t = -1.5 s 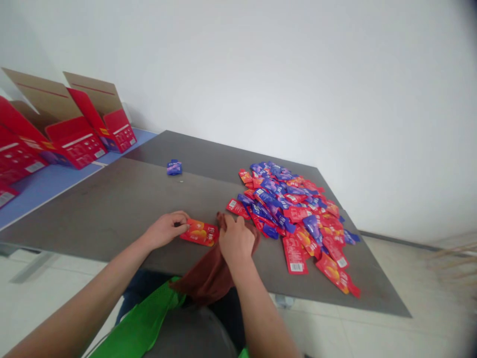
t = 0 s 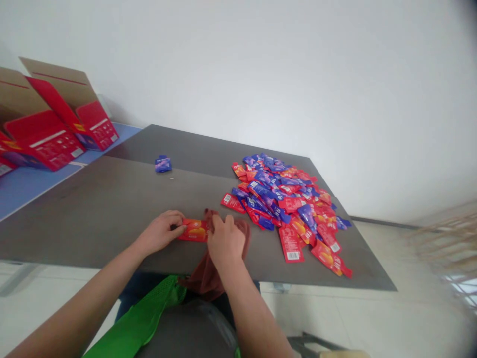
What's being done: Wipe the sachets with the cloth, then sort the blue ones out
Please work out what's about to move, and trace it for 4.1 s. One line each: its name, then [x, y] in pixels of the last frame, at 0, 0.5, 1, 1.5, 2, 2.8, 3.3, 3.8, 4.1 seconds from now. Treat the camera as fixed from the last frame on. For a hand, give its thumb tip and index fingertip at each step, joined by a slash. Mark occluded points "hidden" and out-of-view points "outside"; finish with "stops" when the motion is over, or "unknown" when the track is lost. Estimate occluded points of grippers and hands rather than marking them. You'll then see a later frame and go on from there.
brown cloth: [211, 264] [215, 265] [216, 265] [216, 265] [216, 266] [223, 265] [235, 266] stops
left hand: [188, 226]/[180, 234] [189, 226]/[179, 233] [189, 226]/[180, 234] [189, 225]/[179, 234] [189, 225]/[179, 234] [190, 226]/[180, 234] [181, 235]/[176, 237] [192, 239]/[194, 230] [189, 241]/[198, 229]
right hand: [211, 226]/[214, 224] [214, 222]/[216, 222] [213, 223]/[217, 221] [215, 223]/[218, 218] [215, 223]/[217, 221] [224, 228]/[226, 229] [239, 240]/[239, 237] stops

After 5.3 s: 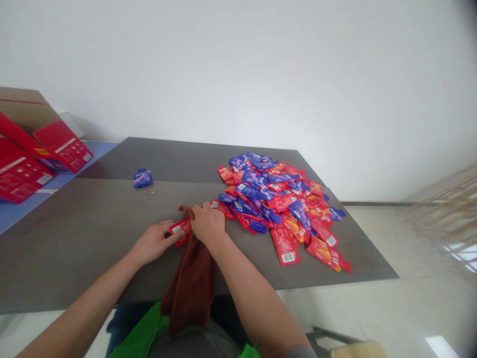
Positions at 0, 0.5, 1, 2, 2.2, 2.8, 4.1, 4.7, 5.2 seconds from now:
brown cloth: [192, 271] [197, 267] [202, 267] [201, 266] [197, 277] [197, 274] [201, 274] [193, 282] [203, 257]
red and orange sachet: [183, 231] [187, 232] [189, 232] [189, 233] [186, 236] [190, 235] [189, 237] [202, 224] hidden
right hand: [195, 213]/[197, 212] [199, 211]/[202, 212] [207, 216]/[207, 216] [205, 219]/[205, 219] [187, 229]/[190, 224] [192, 229]/[195, 230] [191, 223]/[194, 218] [183, 241]/[190, 239] [208, 204]/[212, 202]

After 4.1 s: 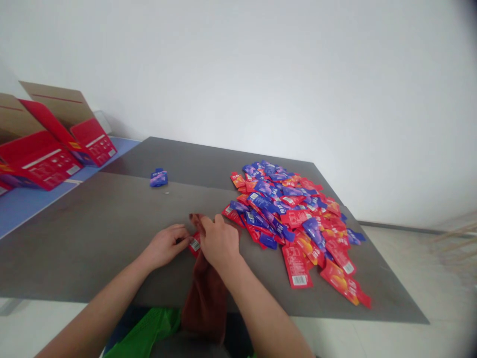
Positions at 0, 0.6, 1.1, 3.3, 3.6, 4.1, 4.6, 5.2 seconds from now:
brown cloth: [206, 283] [198, 291] [209, 265] [198, 262] [195, 262] [195, 263] [196, 264] [195, 283]
red and orange sachet: [197, 243] [211, 230] hidden [230, 207] stops
blue sachet: [159, 178] [159, 178] [159, 178] [158, 196] [148, 191] [161, 194] [165, 196] [172, 231]
left hand: [192, 238]/[187, 247] [192, 239]/[183, 247] [188, 244]/[186, 249] [162, 208]/[162, 204] [139, 186]/[133, 186] [154, 193]/[145, 193] [160, 192]/[150, 193] [172, 223]/[161, 229]
right hand: [201, 228]/[204, 224] [192, 247]/[198, 245] [219, 210]/[222, 209] [199, 257]/[197, 252] [198, 256]/[198, 252] [198, 256]/[198, 251] [199, 256]/[197, 251] [195, 246]/[199, 238]

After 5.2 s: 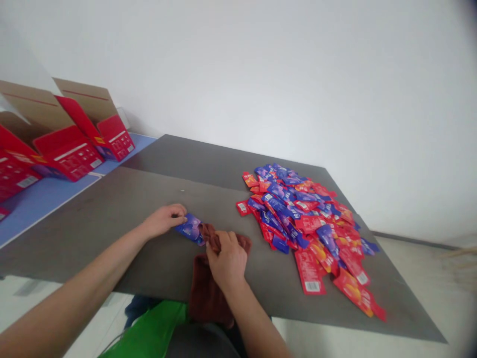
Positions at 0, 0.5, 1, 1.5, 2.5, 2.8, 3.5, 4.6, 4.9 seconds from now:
brown cloth: [211, 279] [229, 295] [231, 298] [230, 302] [232, 302] [221, 281] [230, 304] [224, 279] [242, 303]
blue sachet: [191, 228] [204, 256] [206, 257] [206, 258] [207, 258] [197, 254] [206, 258] [193, 256] [210, 257]
left hand: [189, 220]/[178, 225] [194, 245]/[184, 252] stops
right hand: [212, 243]/[214, 236] [232, 255]/[235, 255] [231, 254]/[233, 254] [231, 260]/[234, 259] [231, 262]/[233, 259] [212, 265]/[214, 263] [226, 262]/[228, 258] [207, 260]/[211, 254] [247, 267]/[247, 262]

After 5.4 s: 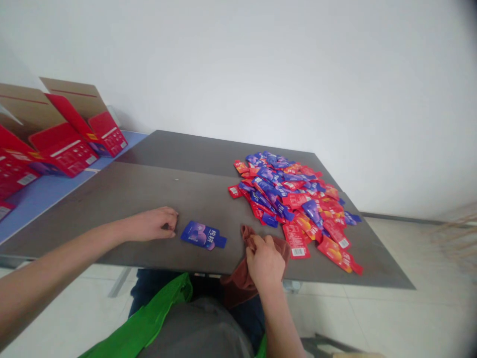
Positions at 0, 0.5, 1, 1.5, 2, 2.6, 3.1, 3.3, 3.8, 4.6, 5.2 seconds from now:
brown cloth: [246, 271] [245, 272] [244, 274] [247, 268] [212, 257] [217, 251] [214, 251] [218, 253] [219, 253] [218, 255] [233, 258]
blue sachet: [203, 236] [204, 234] [205, 233] [211, 214] [191, 223] [203, 221] [212, 214] [212, 214] [208, 218] [209, 227] [218, 224]
right hand: [252, 247]/[252, 243] [252, 248]/[253, 244] [252, 248]/[253, 244] [252, 247]/[251, 241] [196, 217]/[195, 213] [213, 212]/[215, 214] [213, 214]/[214, 215] [223, 205]/[224, 204] [221, 215]/[227, 215] [217, 222]/[219, 223] [236, 219]/[238, 220]

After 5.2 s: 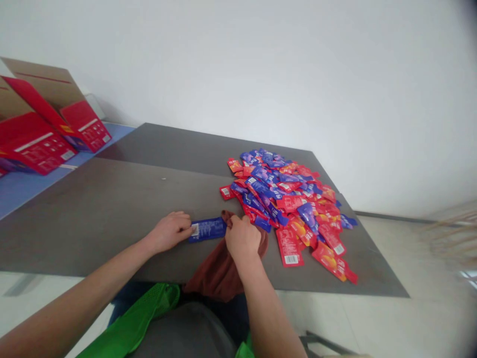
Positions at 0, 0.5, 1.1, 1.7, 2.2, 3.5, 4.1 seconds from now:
brown cloth: [222, 266] [222, 268] [217, 273] [205, 265] [205, 263] [169, 191] [181, 187]
blue sachet: [207, 230] [209, 232] [206, 232] [211, 222] [213, 222] [221, 218] [221, 218]
right hand: [227, 224]/[230, 225] [225, 222]/[228, 223] [221, 222]/[224, 222] [201, 227]/[204, 225] [199, 230]/[202, 228] [198, 131]/[201, 130] [153, 212]/[161, 211]

